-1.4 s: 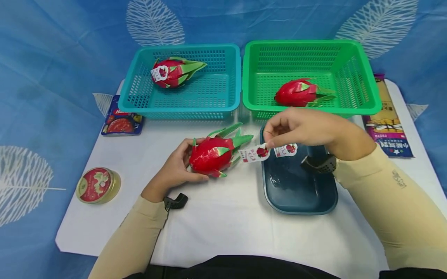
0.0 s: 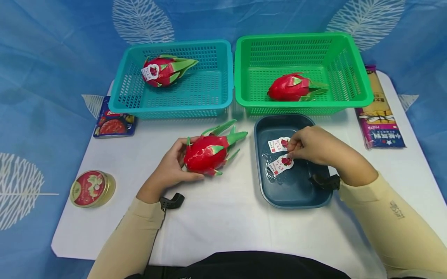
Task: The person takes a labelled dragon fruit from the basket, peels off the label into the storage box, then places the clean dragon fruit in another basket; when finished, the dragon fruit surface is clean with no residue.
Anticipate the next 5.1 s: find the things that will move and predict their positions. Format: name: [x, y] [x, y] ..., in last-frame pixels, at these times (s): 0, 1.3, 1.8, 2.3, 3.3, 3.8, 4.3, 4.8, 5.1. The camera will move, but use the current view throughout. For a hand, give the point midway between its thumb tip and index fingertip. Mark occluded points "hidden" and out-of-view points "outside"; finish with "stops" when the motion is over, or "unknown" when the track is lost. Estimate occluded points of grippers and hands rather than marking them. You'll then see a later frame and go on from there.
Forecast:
red dragon fruit with splayed leaves: [207, 154] [208, 154] [207, 154] [208, 154] [206, 151] [199, 150] [189, 142] [238, 72] [260, 47]
left hand: [202, 159] [202, 158] [202, 157] [202, 159] [199, 153] [190, 151] [179, 141] [225, 70] [250, 45]
right hand: [291, 155] [291, 149] [326, 115] [355, 105] stops

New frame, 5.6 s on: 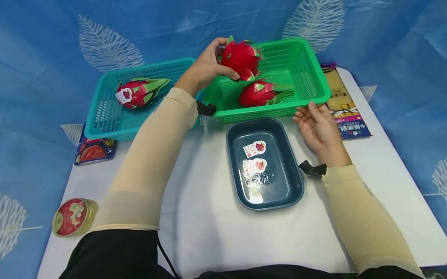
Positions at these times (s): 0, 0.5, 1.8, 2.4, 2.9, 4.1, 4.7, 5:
red dragon fruit with splayed leaves: [240, 60] [245, 66] [240, 75] [237, 76] stops
left hand: [236, 57] [242, 60] [235, 65] [223, 61] [151, 94] [132, 127] stops

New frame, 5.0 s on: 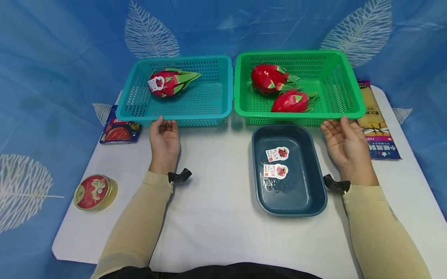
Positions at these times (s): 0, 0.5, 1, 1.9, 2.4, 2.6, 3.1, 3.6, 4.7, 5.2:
red dragon fruit with tapered leaves: [170, 82] [170, 82] [170, 82] [170, 82] [168, 84] [168, 84] [173, 84] [171, 86] [185, 103] [208, 144]
white and red fruit label: [156, 84] [156, 84] [156, 84] [156, 84] [156, 84] [156, 84] [160, 81] [158, 81] [170, 90] [193, 136]
right hand: [344, 114] [338, 124] [320, 113] [184, 82] [181, 81] [183, 83] [189, 92] [182, 92] [208, 104] [234, 146]

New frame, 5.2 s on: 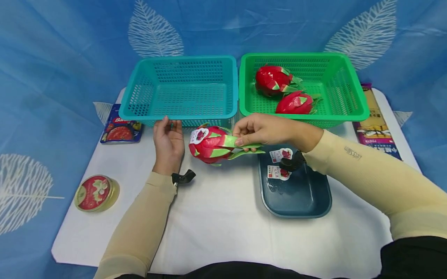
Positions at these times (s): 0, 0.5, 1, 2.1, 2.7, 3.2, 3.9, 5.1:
red dragon fruit with tapered leaves: [213, 144] [213, 160] [211, 156] stops
white and red fruit label: [199, 136] [198, 154] [196, 149] [201, 145] [202, 147] [204, 148] [204, 149] [280, 154]
left hand: [165, 119] [166, 120] [166, 118] [200, 142] [205, 153] stops
right hand: [239, 146] [238, 160] [233, 156] [237, 156] [236, 154] [218, 144] [214, 146] [292, 158]

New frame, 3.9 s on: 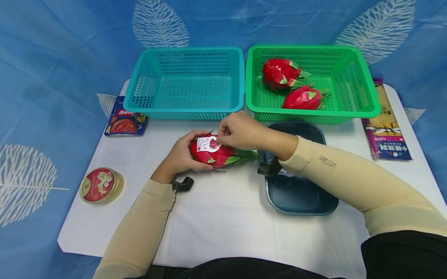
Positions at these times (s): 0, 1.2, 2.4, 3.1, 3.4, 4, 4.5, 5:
white and red fruit label: [209, 144] [287, 151] [293, 184] stops
right hand: [220, 141] [300, 156] [304, 179] [310, 162] [322, 149] [342, 119] [349, 114] [352, 110]

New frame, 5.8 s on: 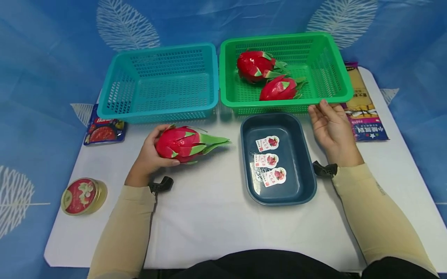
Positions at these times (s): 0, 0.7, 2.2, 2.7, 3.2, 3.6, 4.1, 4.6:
red dragon fruit with tapered leaves: [182, 144] [257, 78] [296, 56] [304, 59] [302, 60] [301, 60] [299, 61] [297, 60]
left hand: [178, 142] [250, 75] [296, 55] [306, 65] [301, 65] [299, 62] [296, 56] [290, 47]

